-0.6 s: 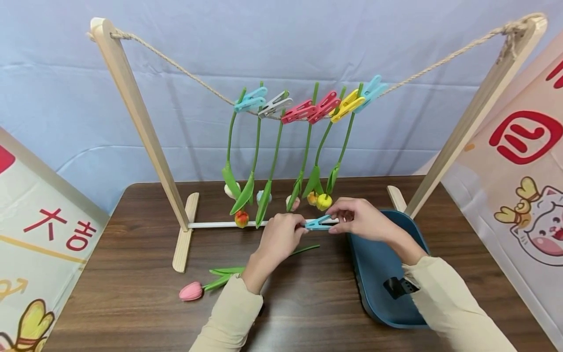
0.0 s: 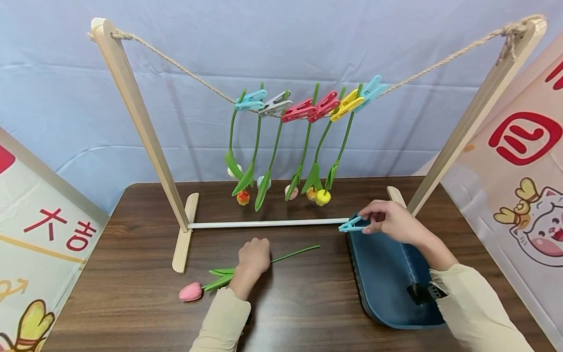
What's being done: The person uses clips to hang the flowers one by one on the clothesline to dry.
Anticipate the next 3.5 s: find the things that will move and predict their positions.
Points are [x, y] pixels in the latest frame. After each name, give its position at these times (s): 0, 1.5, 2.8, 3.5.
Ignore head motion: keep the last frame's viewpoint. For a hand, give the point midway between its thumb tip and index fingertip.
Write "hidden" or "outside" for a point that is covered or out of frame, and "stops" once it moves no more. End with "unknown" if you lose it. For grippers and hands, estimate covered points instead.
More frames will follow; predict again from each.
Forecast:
light blue clothespin: [354, 225] [381, 220] [405, 108] [402, 83]
pink tulip with green stem: [249, 268] [318, 204] [340, 178] [342, 175]
left hand: [272, 254] [324, 205] [350, 174] [351, 172]
right hand: [367, 223] [398, 218] [431, 108] [434, 69]

